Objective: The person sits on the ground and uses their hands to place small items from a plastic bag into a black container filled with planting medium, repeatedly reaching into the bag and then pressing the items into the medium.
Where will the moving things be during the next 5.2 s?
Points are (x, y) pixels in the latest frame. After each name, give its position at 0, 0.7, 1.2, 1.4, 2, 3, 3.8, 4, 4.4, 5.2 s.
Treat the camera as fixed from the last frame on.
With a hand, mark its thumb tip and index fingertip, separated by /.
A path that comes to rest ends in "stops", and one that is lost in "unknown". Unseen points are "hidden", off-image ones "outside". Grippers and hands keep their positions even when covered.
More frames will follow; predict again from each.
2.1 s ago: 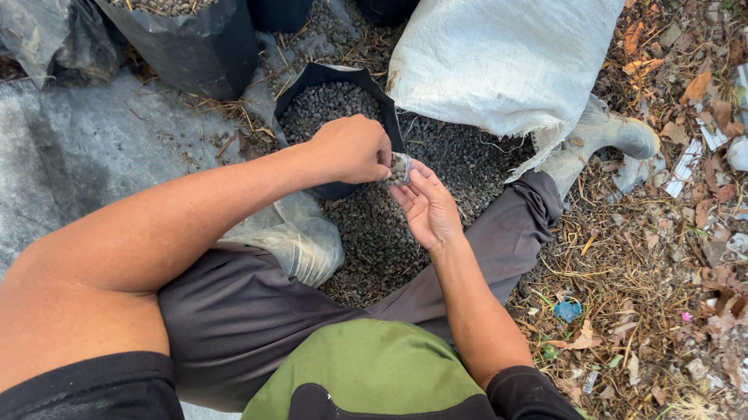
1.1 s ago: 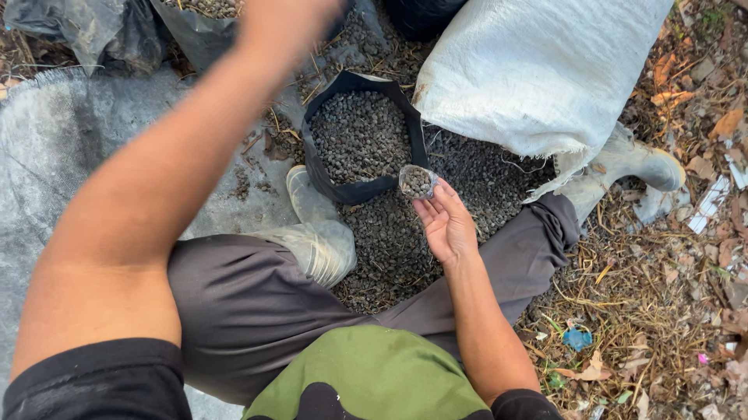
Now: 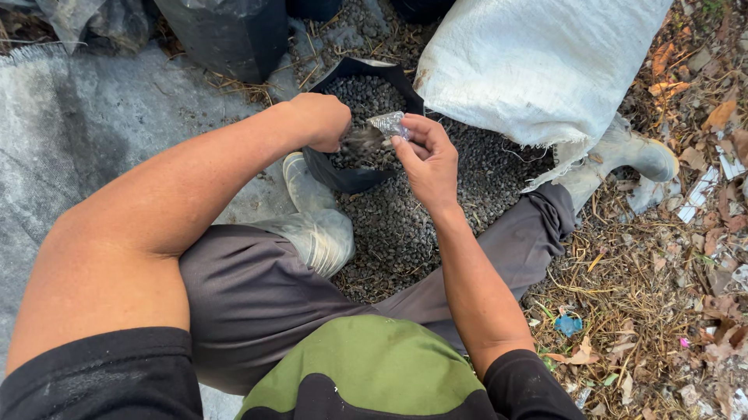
small clear plastic cup: (389, 125) (474, 158) (479, 172) (472, 182) (464, 163) (419, 176) (432, 159) (411, 140) (396, 152) (503, 199)
left hand: (330, 147)/(328, 140) (382, 152)/(384, 96) (361, 184)/(368, 177) (364, 186)/(368, 184) (375, 106)/(377, 102) (372, 110)/(373, 105) (366, 109)/(367, 104) (364, 115)/(366, 108) stops
right hand: (397, 140)/(405, 119) (479, 173)/(493, 160) (482, 184)/(494, 173) (477, 188)/(487, 178) (474, 164)/(481, 160) (432, 172)/(427, 167) (459, 164)/(455, 152) (432, 145)/(433, 133) (402, 165)/(405, 146) (510, 197)/(517, 194)

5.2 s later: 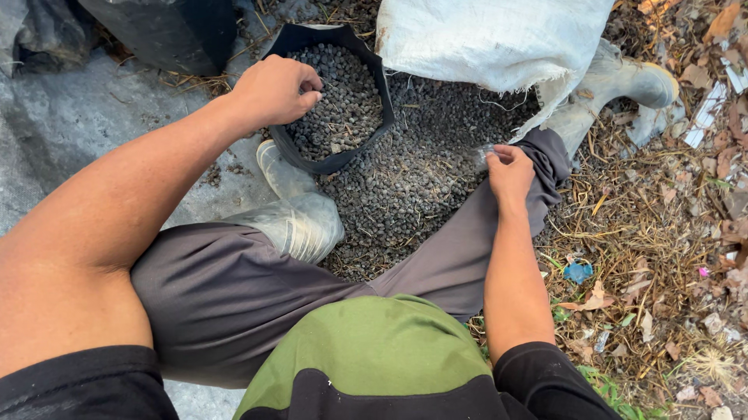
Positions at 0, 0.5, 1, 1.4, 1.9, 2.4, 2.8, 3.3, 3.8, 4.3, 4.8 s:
small clear plastic cup: (485, 156) (423, 160) (402, 154) (406, 142) (372, 113) (342, 109) (445, 121) (473, 158) (429, 160) (417, 156) (418, 151)
right hand: (492, 153)/(499, 148) (434, 155)/(434, 151) (426, 152)/(415, 143) (432, 141)/(422, 129) (393, 113)/(394, 97) (349, 125)/(343, 98) (455, 119)/(463, 107) (480, 151)/(486, 145) (439, 156)/(440, 152) (434, 154)/(432, 148) (440, 149)/(434, 143)

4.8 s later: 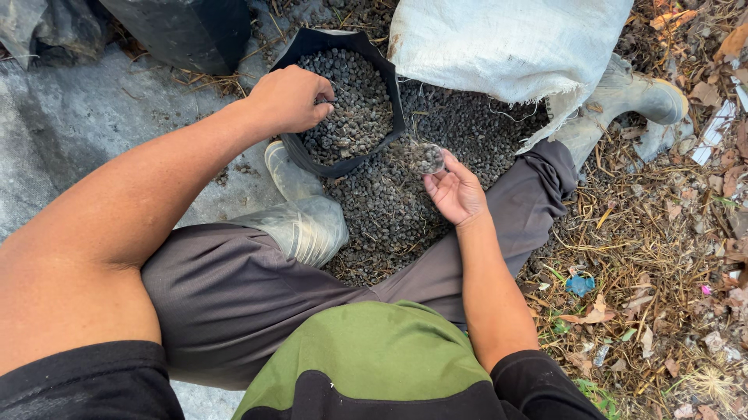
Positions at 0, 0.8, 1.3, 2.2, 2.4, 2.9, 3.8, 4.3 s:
small clear plastic cup: (427, 159) (399, 110) (394, 84) (329, 42) (321, 46) (332, 64) (336, 136) (444, 134)
left hand: (326, 111)/(328, 100) (324, 108)/(325, 99) (320, 60)/(323, 34) (290, 48)/(281, 31) (284, 47)/(280, 32) (284, 45)/(280, 26) (286, 51)/(284, 32) (291, 54)/(286, 34)
right hand: (450, 158)/(443, 151) (414, 119)/(420, 102) (401, 90)/(414, 73) (331, 52)/(345, 26) (323, 57)/(333, 30) (324, 73)/(328, 44) (346, 148)/(340, 123) (454, 139)/(463, 123)

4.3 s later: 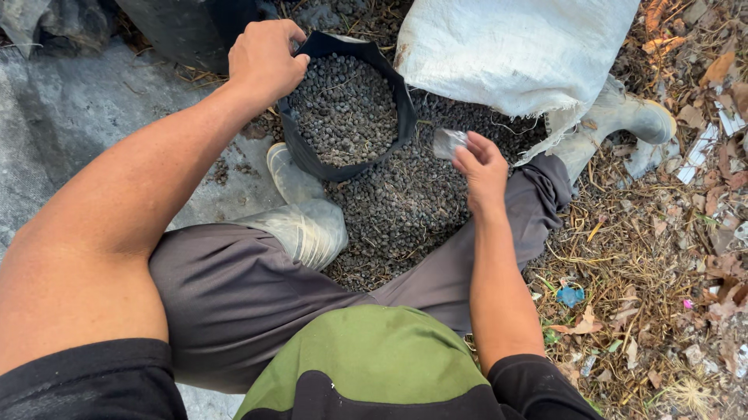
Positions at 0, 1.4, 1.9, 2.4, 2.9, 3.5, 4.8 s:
small clear plastic cup: (450, 144) (406, 160) (420, 158) (371, 107) (320, 84) (348, 99) (437, 156)
left hand: (304, 57)/(300, 37) (304, 61)/(300, 43) (303, 61)/(300, 42) (288, 65)/(295, 40) (289, 64)/(295, 41) (290, 63)/(297, 40) (298, 70)/(302, 49)
right hand: (460, 148)/(469, 133) (422, 155)/(415, 147) (443, 159)/(429, 146) (393, 106)/(391, 89) (324, 89)/(332, 71) (352, 120)/(355, 93) (443, 155)/(445, 148)

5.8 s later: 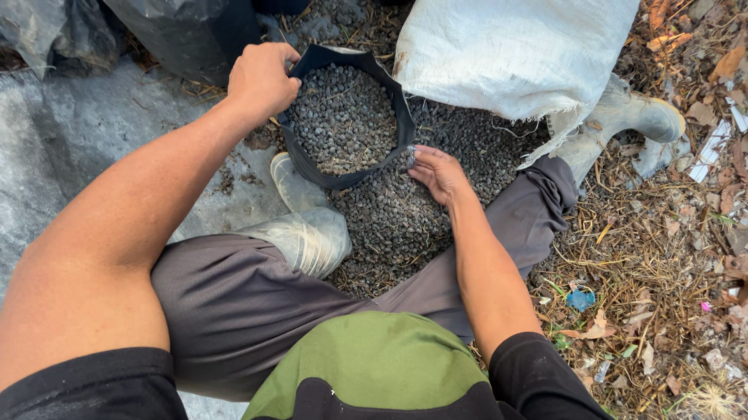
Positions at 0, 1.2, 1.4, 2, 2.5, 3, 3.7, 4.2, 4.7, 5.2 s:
small clear plastic cup: (408, 157) (418, 115) (404, 105) (364, 72) (383, 69) (491, 149) (431, 147) (411, 158) (428, 171) (419, 170)
left hand: (295, 81)/(297, 61) (292, 79)/(295, 58) (291, 77)/(295, 57) (304, 74)/(307, 54) (295, 89)/(323, 35) (314, 77)/(310, 28) (315, 79)/(311, 33) (314, 82)/(312, 36) (316, 78)/(314, 30) (379, 132)/(400, 106)
right hand: (419, 155)/(416, 148) (442, 117)/(442, 108) (424, 108)/(429, 96) (368, 79)/(376, 64) (383, 90)/(390, 73) (497, 149)/(503, 145) (440, 142)/(440, 137) (420, 152)/(416, 148) (447, 170)/(437, 161) (446, 170)/(437, 160)

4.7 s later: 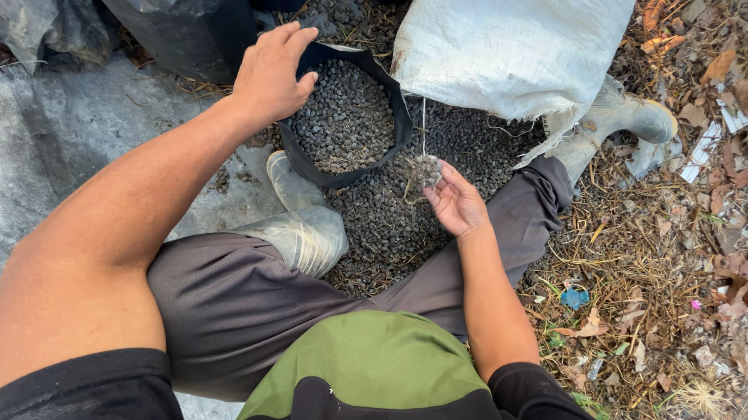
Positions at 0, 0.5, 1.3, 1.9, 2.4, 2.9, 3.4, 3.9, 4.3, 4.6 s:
small clear plastic cup: (425, 171) (417, 170) (395, 101) (393, 92) (371, 88) (346, 66) (318, 75) (387, 104) (446, 115) (462, 157)
left hand: (314, 76)/(312, 28) (378, 131)/(399, 106) (387, 142)/(385, 144) (367, 108)/(361, 114) (309, 48)/(278, 10) (293, 74)/(290, 48) (289, 70)/(288, 43) (289, 74)/(281, 36) (321, 83)/(328, 54) (332, 126)/(328, 95)
right hand: (445, 170)/(435, 161) (444, 171)/(435, 160) (422, 112)/(412, 98) (421, 105)/(416, 95) (393, 95)/(397, 87) (349, 73)/(358, 61) (321, 87)/(329, 67) (392, 120)/(405, 89) (446, 129)/(458, 113) (470, 156)/(475, 150)

